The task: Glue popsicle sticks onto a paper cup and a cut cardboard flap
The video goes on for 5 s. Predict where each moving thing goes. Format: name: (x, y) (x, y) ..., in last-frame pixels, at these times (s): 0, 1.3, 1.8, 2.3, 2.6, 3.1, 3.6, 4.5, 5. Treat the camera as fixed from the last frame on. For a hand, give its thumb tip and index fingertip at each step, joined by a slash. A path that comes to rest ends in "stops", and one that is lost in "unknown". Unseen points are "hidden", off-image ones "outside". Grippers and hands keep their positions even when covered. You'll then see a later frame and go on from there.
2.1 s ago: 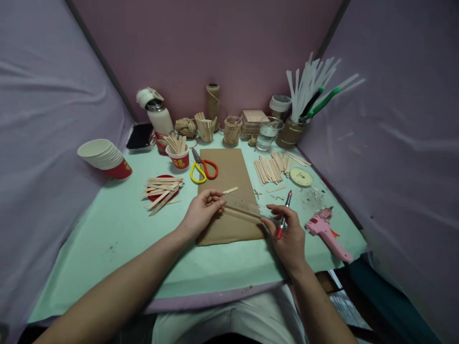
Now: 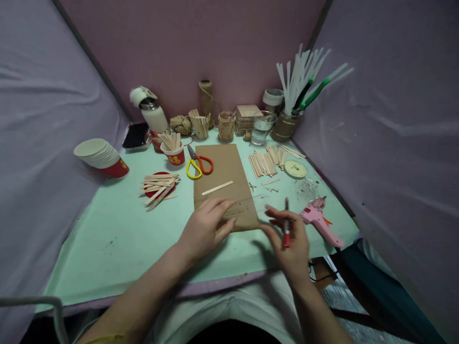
red and black pen: (287, 224) (269, 221) (269, 221) (267, 221) (268, 221) (267, 222) (269, 221) (240, 196) (234, 198)
left hand: (235, 220)/(239, 206) (253, 251)/(249, 225) (253, 250)/(249, 225) (253, 248)/(250, 224) (253, 247)/(249, 224) (252, 247)/(249, 223) (252, 248)/(250, 223) (253, 249)/(251, 222) (253, 249)/(249, 227)
right hand: (261, 224)/(275, 214) (260, 221)/(259, 212) (260, 222)/(259, 212) (259, 222)/(258, 212) (260, 221)/(258, 213) (259, 222)/(258, 214) (259, 222)/(258, 212) (234, 193)/(232, 200) (229, 195)/(228, 201)

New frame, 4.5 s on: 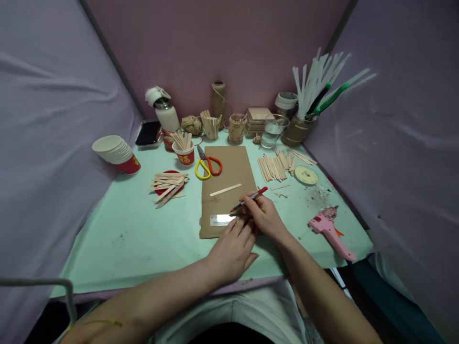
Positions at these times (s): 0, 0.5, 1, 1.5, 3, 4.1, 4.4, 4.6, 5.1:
clear plastic ruler: (234, 220) (233, 219) (233, 220) (235, 222) (236, 232) (235, 235) (236, 233) (240, 235) (242, 233)
red and black pen: (249, 200) (243, 201) (246, 200) (274, 231) (275, 242) (275, 242) (275, 241) (278, 241) (282, 242)
left hand: (260, 254)/(259, 227) (260, 255)/(257, 232) (260, 254)/(258, 228) (259, 252)/(258, 229) (247, 247)/(254, 236) (254, 266)/(261, 257) (246, 249)/(251, 238) (241, 241)/(246, 232) (242, 242)/(246, 231)
right hand: (244, 196)/(241, 203) (238, 197)/(236, 204) (241, 195)/(239, 202) (269, 233)/(260, 221) (271, 241)/(261, 228) (270, 241)/(260, 230) (270, 241)/(260, 230) (270, 241)/(262, 230) (270, 238)/(270, 231)

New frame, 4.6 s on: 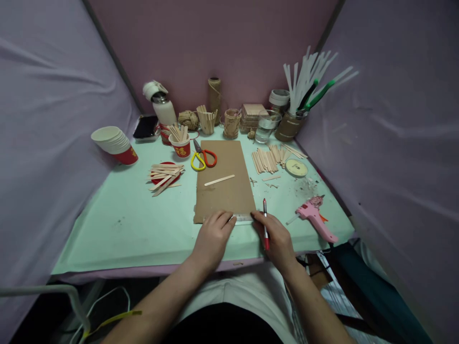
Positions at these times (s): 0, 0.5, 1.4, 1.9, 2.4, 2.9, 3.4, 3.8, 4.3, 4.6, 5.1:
red and black pen: (265, 225) (270, 225) (269, 227) (270, 228) (270, 229) (270, 227) (270, 228) (264, 228) (270, 227) (270, 226) (257, 229)

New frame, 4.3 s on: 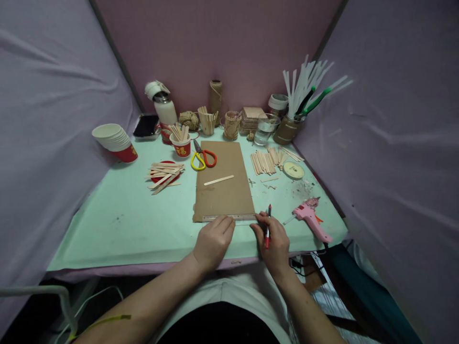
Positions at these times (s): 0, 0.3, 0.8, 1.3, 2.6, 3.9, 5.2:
red and black pen: (268, 226) (268, 226) (255, 228) (255, 230) (255, 229) (254, 228) (269, 226)
left hand: (234, 228)/(235, 222) (235, 229)/(236, 223) (234, 227)/(236, 223) (242, 236)/(245, 230) (237, 230)/(238, 229) (237, 234)/(238, 226) (236, 234)/(238, 226)
right hand: (254, 224)/(257, 218) (254, 225)/(257, 215) (252, 226)/(242, 217) (252, 227)/(241, 216) (252, 227)/(241, 216) (252, 226)/(241, 213) (256, 223)/(258, 217)

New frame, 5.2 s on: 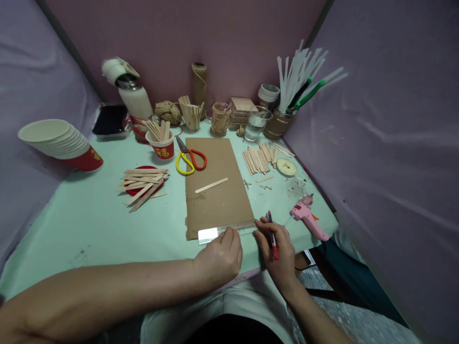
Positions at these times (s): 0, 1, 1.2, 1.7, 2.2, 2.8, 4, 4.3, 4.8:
red and black pen: (273, 235) (273, 234) (282, 231) (247, 213) (240, 209) (240, 208) (235, 208) stops
right hand: (259, 232)/(260, 226) (258, 233)/(260, 224) (271, 230)/(267, 219) (240, 207)/(238, 214) (231, 205)/(236, 217) (231, 205)/(234, 216) (227, 206)/(232, 221) (225, 206)/(228, 218) (226, 206)/(230, 221)

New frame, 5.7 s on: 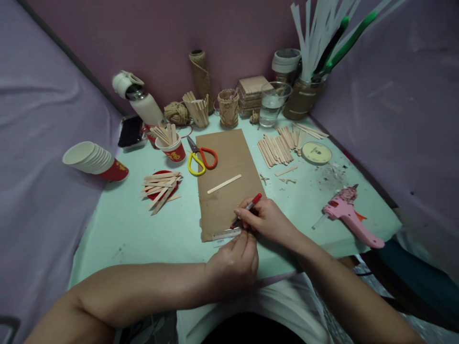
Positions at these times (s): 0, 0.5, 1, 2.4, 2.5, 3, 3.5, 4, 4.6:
clear plastic ruler: (237, 235) (238, 235) (241, 234) (250, 267) (251, 267) (247, 254) (243, 256) (237, 242) (222, 222)
red and black pen: (246, 210) (250, 211) (274, 209) (323, 245) (324, 244) (314, 252) (304, 269) (280, 262) (247, 273)
left hand: (255, 255)/(255, 238) (255, 256)/(257, 239) (254, 255)/(256, 240) (266, 292)/(269, 282) (267, 291)/(266, 283) (259, 282)/(260, 273) (247, 282)/(252, 275) (239, 264)/(242, 259) (215, 222)/(220, 223)
right hand: (235, 209)/(243, 224) (240, 209)/(245, 225) (263, 207)/(270, 223) (311, 233)/(305, 237) (313, 234)/(305, 234) (300, 246)/(291, 238) (288, 264)/(279, 262) (253, 277)/(259, 256) (241, 273)/(228, 272)

